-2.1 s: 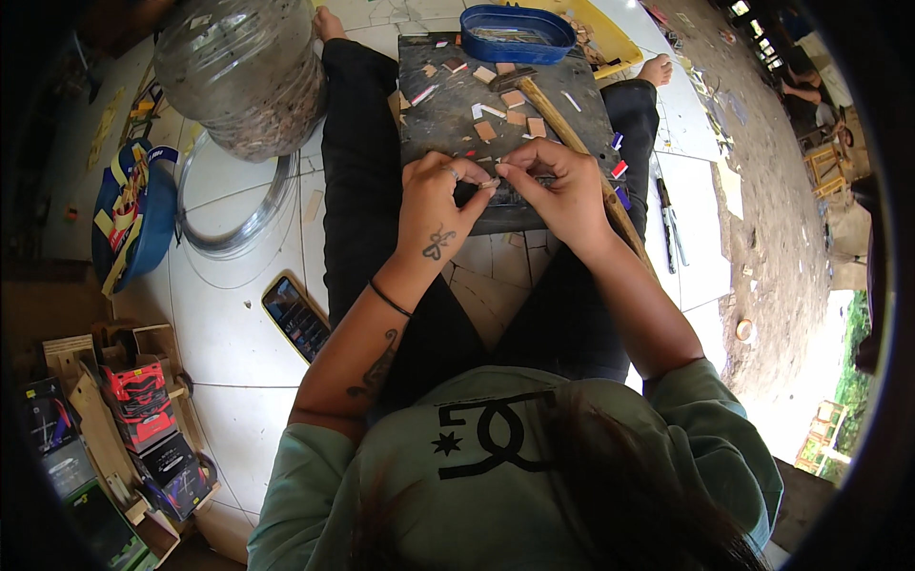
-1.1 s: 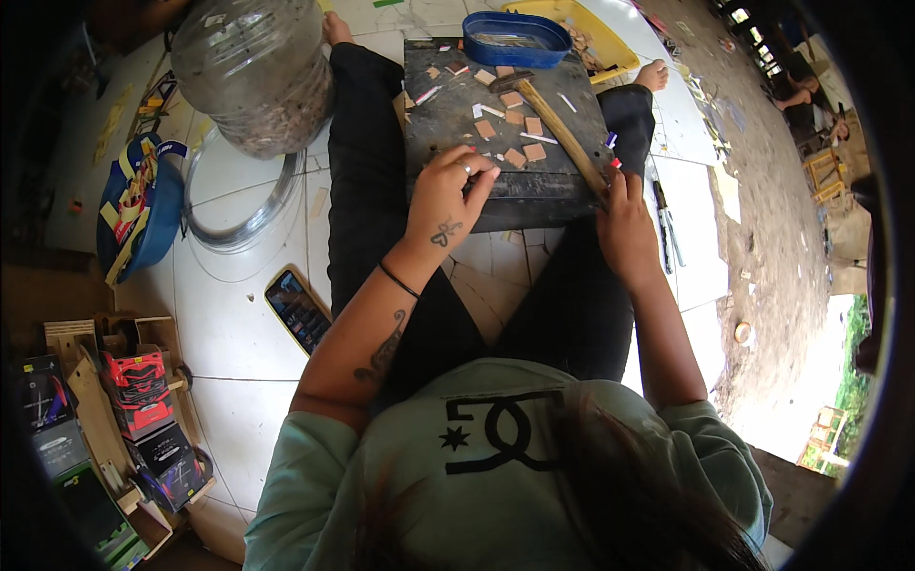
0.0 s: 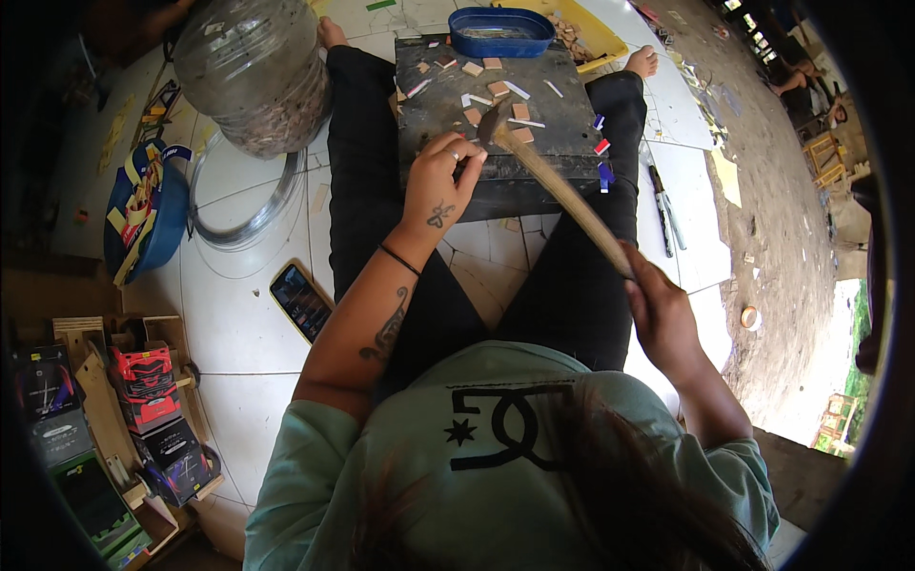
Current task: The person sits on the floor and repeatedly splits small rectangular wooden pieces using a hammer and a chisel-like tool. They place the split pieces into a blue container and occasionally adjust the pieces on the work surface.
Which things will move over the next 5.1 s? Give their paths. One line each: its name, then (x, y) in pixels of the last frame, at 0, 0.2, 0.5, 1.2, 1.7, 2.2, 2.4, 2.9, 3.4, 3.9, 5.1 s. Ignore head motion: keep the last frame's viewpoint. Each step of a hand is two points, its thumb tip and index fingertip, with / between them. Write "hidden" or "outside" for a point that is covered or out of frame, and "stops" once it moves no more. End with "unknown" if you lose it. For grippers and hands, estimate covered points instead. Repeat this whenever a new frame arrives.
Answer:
wooden-handled hammer: (560, 190) (573, 176) (558, 203) (560, 185) (594, 125) (548, 115) (579, 103) stops
small wooden square: (482, 154) (483, 152) (477, 156) (481, 155) (489, 160) (552, 170) (572, 184) (568, 186) (577, 185) hidden hidden
left hand: (482, 156)/(476, 159) (481, 157)/(477, 158) (481, 156)/(475, 157) (480, 155)/(475, 155) (483, 159)/(480, 155) (554, 181)/(547, 174) (564, 187)/(557, 179) (558, 185)/(555, 180) (546, 180)/(544, 175) (516, 222)/(520, 218) (441, 72)/(438, 63)
right hand: (631, 284)/(627, 238) (628, 284)/(623, 241) (628, 283)/(624, 239) (634, 271)/(629, 226) (637, 219)/(637, 184) (603, 171)/(603, 147) (577, 189)/(573, 178) (574, 188)/(568, 183) (581, 182)/(572, 173) (641, 80)/(631, 67) (498, 18)/(496, 18)

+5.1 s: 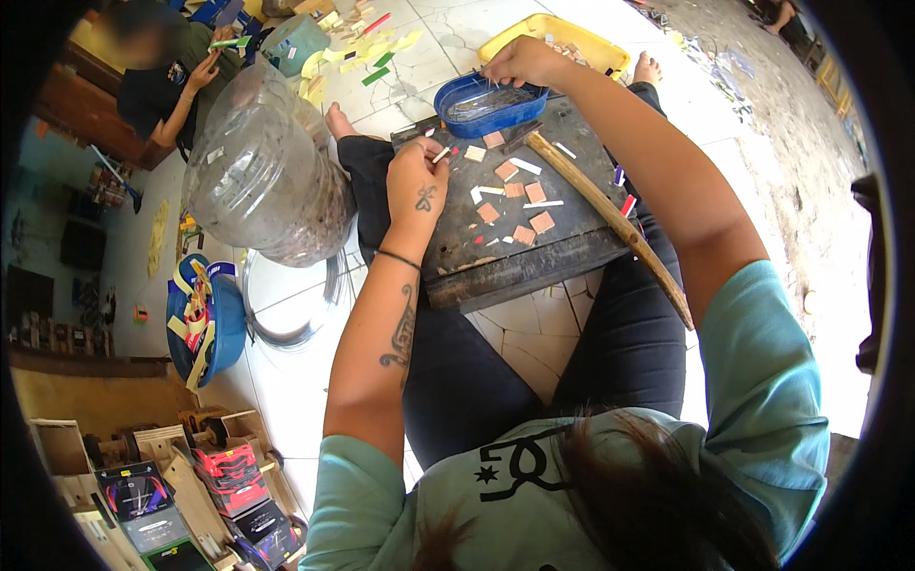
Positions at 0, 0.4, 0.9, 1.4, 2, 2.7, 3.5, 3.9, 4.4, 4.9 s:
wooden-handled hammer: (608, 211) (608, 211) (608, 211) (608, 211) (608, 211) (597, 196) (610, 307) (605, 291) (623, 280) (596, 311)
small wooden square: (440, 154) (510, 237) (516, 248) (516, 248) (515, 238) (518, 244) (515, 244) (515, 244) (512, 241) (511, 252)
thin metal pin: hidden (501, 79) (520, 231) (516, 236) (514, 232) hidden hidden hidden hidden hidden
left hand: (446, 159)/(440, 149) (509, 244)/(503, 232) (519, 257)/(510, 252) (518, 260)/(509, 252) (514, 246)/(507, 243) (514, 245)/(511, 248) (515, 243)/(508, 245) (515, 244)/(509, 247) (513, 245)/(506, 246) (508, 265)/(511, 259)
right hand: (486, 78)/(485, 77) (493, 67)/(488, 67) (523, 233)/(529, 229) (522, 238)/(525, 233) (520, 237)/(521, 233) (645, 253)/(641, 216) (675, 352)/(667, 307) (676, 350)/(666, 307) (676, 338)/(666, 293) (658, 351)/(648, 315)

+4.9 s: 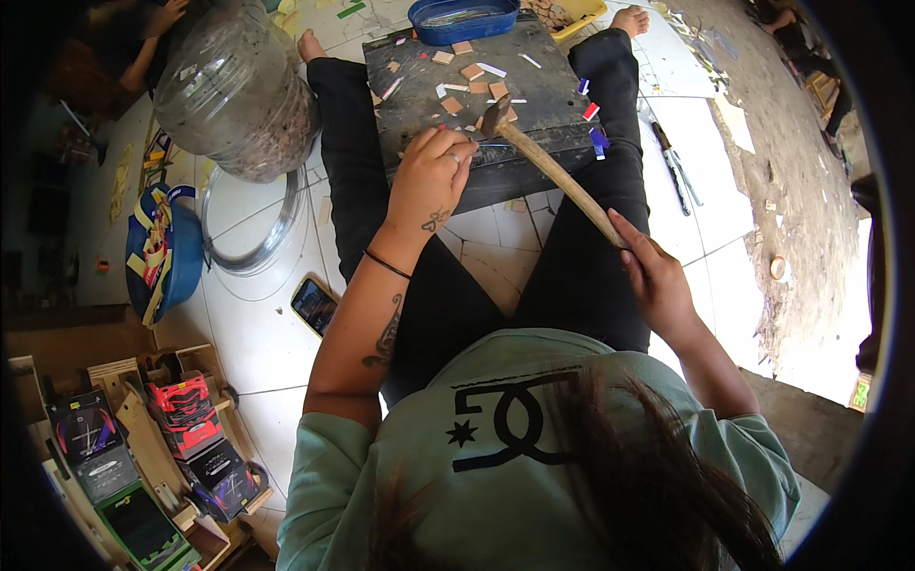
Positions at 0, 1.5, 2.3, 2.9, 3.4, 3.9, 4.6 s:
wooden-handled hammer: (560, 178) (572, 157) (599, 118) (556, 77) stops
small wooden square: (473, 144) hidden (489, 136) (542, 127) hidden hidden hidden
small wooden square: hidden hidden hidden hidden hidden (457, 105) (487, 140)
thin metal pin: hidden hidden hidden hidden hidden (457, 9) (495, 112)
left hand: (470, 158)/(474, 151) (490, 137)/(482, 139) (489, 142)/(481, 142) (531, 128)/(526, 123) (485, 84)/(481, 69) (461, 112)/(453, 101) (488, 145)/(481, 142)
right hand: (626, 252)/(614, 209) (645, 252)/(632, 196) (639, 200)/(629, 154) (546, 137)/(540, 123) (479, 11)/(479, 9) (471, 17)/(471, 15) (500, 107)/(503, 106)

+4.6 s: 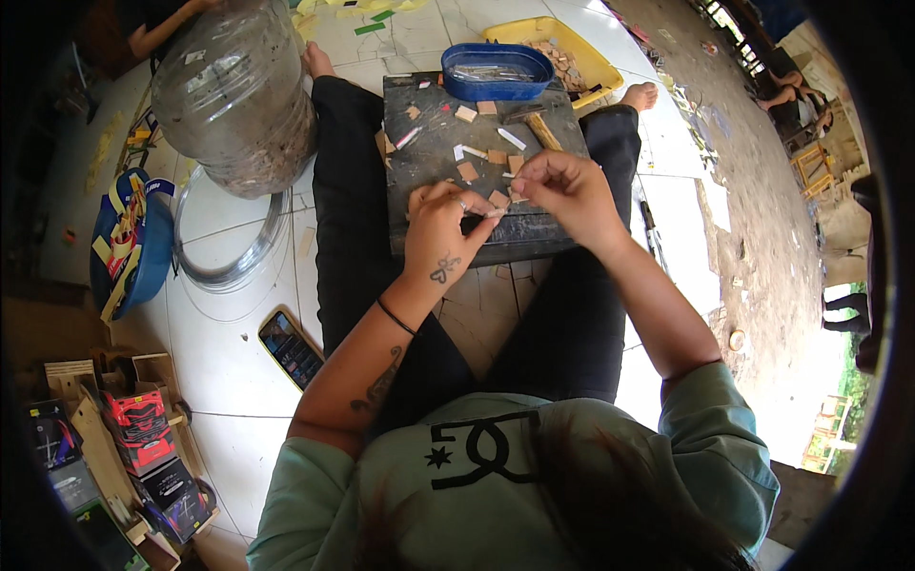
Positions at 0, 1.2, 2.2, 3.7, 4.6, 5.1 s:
wooden-handled hammer: (552, 144) (552, 144) (596, 254) (609, 200) (579, 180) (579, 180)
left hand: (494, 218)/(489, 214) (503, 209)/(498, 207) (501, 204)/(497, 205) (501, 204)/(495, 203) (489, 136)/(495, 113) (484, 126)/(490, 113)
right hand: (517, 184)/(519, 183) (524, 206)/(530, 186) (630, 361)/(633, 320) (634, 267)/(637, 231) (547, 52)/(556, 36) (488, 76)/(488, 73)

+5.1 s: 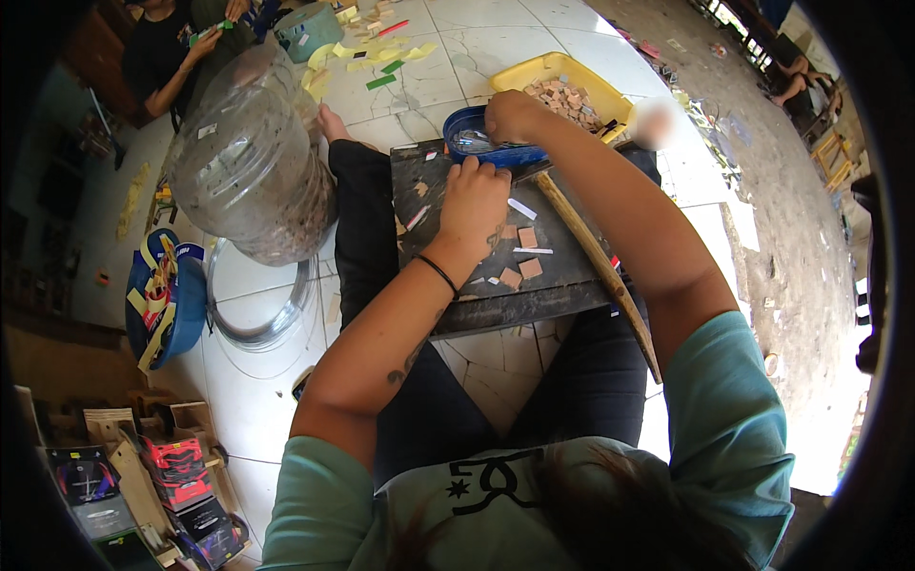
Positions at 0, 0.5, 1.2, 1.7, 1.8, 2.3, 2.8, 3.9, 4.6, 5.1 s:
wooden-handled hammer: (593, 253) (593, 253) (593, 253) (593, 253) (593, 253) (586, 240) (623, 326) (616, 345) (623, 342) (600, 239)
small wooden square: hidden (504, 256) (508, 296) (510, 295) (508, 297) (515, 290) (512, 285) hidden (511, 288) (507, 289)
thin metal pin: hidden (518, 122) (517, 286) (513, 290) (511, 293) hidden hidden hidden hidden hidden
left hand: (495, 192)/(500, 177) (507, 262)/(501, 238) (509, 303)/(503, 299) (508, 302)/(502, 299) (510, 300)/(504, 297) (515, 293)/(510, 295) (510, 288)/(506, 289) unknown
right hand: (497, 133)/(497, 128) (517, 125)/(516, 124) (523, 289)/(529, 284) (520, 293)/(523, 288) (516, 294)/(520, 287) (622, 308)/(631, 272) (663, 429)/(665, 392) (661, 437)/(664, 401) (663, 426)/(667, 390) (632, 299)/(632, 260)

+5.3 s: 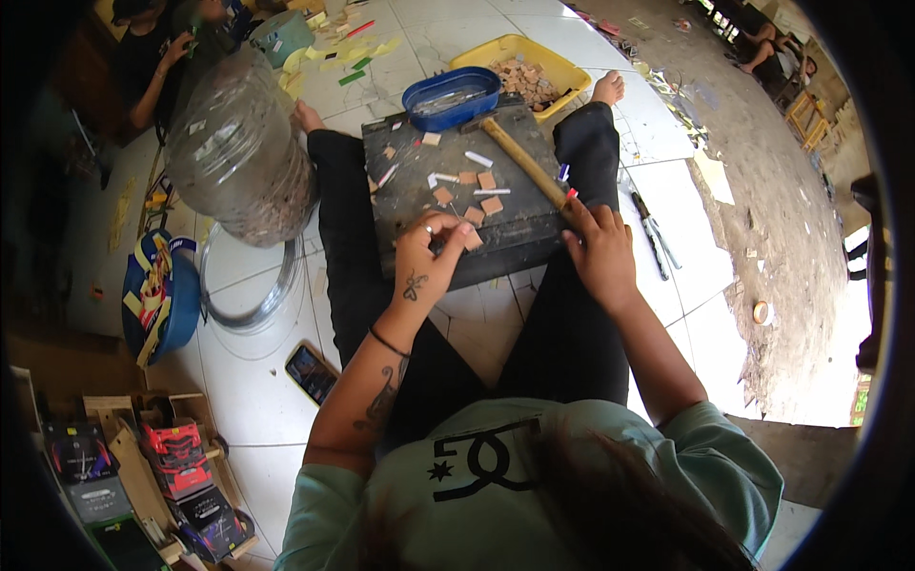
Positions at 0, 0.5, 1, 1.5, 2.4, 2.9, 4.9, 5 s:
wooden-handled hammer: (540, 178) (525, 161) stops
blue oval container: (450, 97) (450, 97) (432, 100) (408, 142) stops
small wooden square: hidden hidden (438, 193) (437, 228) (457, 237) (470, 230) stops
thin metal pin: hidden hidden hidden hidden hidden (500, 195) (480, 220) (480, 220)
left hand: (469, 225)/(467, 228) (494, 185)/(489, 174) (451, 198)/(442, 188) (445, 235)/(442, 222) (462, 243)/(460, 229) (470, 235)/(468, 220) (474, 237)/(470, 231) (474, 238)/(470, 231)
right hand: (570, 233)/(572, 199) (522, 70)/(536, 69) (435, 140)/(429, 134) (412, 142)/(412, 137) (516, 211)/(517, 202) (502, 214)/(498, 209) (480, 217)/(489, 217) (481, 215)/(491, 216)

